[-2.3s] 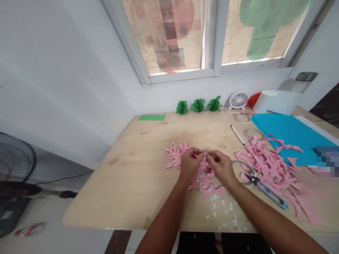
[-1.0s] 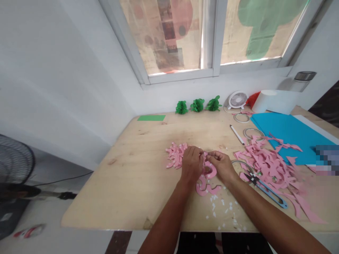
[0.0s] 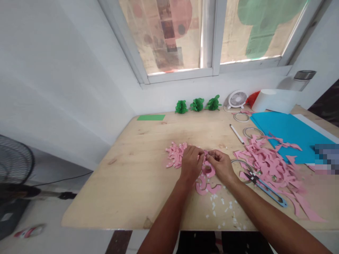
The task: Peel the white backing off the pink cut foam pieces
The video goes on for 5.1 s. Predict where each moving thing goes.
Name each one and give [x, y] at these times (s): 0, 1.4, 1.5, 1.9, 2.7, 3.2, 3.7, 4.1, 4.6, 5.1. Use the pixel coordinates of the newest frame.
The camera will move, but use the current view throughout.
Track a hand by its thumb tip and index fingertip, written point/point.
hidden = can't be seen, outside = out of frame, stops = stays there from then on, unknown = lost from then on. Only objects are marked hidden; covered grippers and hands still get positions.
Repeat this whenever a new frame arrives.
pink curved foam cutout: [208, 165] [211, 163] [211, 163] [212, 164] [208, 166] [209, 168] [212, 161] [212, 159] [204, 151] [208, 150]
left hand: [203, 155]/[204, 157] [202, 154]/[201, 154] [204, 154]/[202, 154] [208, 157]/[209, 155] [203, 153]/[202, 153] [200, 153]/[200, 156] [208, 155]/[207, 156] [211, 158]/[207, 156] [203, 154]/[203, 151] [205, 156]/[207, 151]
right hand: [206, 155]/[206, 156] [210, 153]/[209, 152] [210, 153]/[209, 152] [210, 154]/[208, 152] [205, 157]/[204, 156] [205, 160]/[203, 158] [211, 152]/[210, 150] [211, 151]/[210, 149] [208, 155]/[205, 153] [208, 157]/[208, 161]

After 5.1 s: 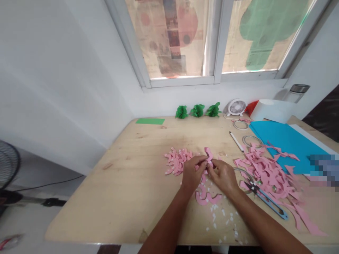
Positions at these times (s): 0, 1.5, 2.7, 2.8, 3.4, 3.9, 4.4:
right hand: [209, 165]/[208, 169] [211, 164]/[211, 165] [212, 164]/[212, 165] [212, 162]/[213, 165] [211, 163]/[211, 164] [211, 164]/[209, 161] [211, 165]/[208, 162]

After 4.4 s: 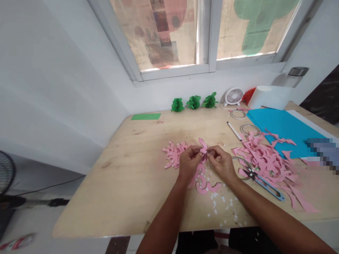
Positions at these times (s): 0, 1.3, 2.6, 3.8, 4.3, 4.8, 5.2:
pink curved foam cutout: [203, 149] [203, 150] [209, 144] [207, 142] stops

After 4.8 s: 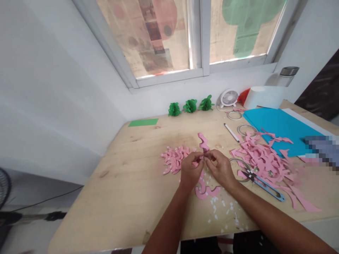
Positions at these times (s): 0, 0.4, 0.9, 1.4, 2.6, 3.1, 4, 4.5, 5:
pink curved foam cutout: [204, 145] [203, 145] [202, 145] [202, 145] [202, 145] [203, 146] [205, 147] [199, 153] [203, 158]
left hand: [203, 161]/[204, 155] [202, 162]/[205, 156] [203, 161]/[204, 155] [203, 161]/[204, 155] [202, 161]/[203, 155] [202, 161]/[203, 155] [202, 158]/[200, 150] [197, 155]/[194, 152] [202, 158]/[200, 156]
right hand: [207, 159]/[205, 158] [207, 159]/[204, 157] [207, 159]/[204, 156] [207, 159]/[204, 156] [207, 160]/[205, 160] [217, 149]/[217, 146] [209, 152]/[207, 151] [204, 159]/[203, 157] [206, 154]/[205, 154]

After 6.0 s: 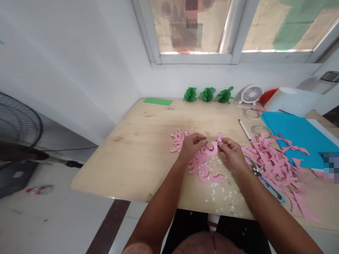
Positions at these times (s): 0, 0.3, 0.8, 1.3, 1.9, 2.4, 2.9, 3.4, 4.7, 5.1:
pink curved foam cutout: [213, 147] [219, 144] [220, 143] [219, 144] [218, 147] [219, 148] [218, 150] [220, 149] [221, 147] [222, 147]
left hand: [207, 142]/[206, 140] [201, 146]/[202, 145] [205, 149]/[201, 149] [205, 148]/[203, 149] [203, 141]/[199, 144] [200, 137]/[200, 138] [201, 137]/[202, 139] [204, 140]/[202, 141] [195, 134]/[194, 136] [194, 134]/[193, 136]
right hand: [218, 142]/[218, 144] [225, 140]/[225, 141] [225, 139]/[225, 141] [224, 140]/[223, 142] [223, 142]/[222, 143] [223, 144]/[224, 144] [222, 146]/[219, 144] [225, 145]/[224, 143] [228, 143]/[226, 143] [229, 143]/[227, 143]

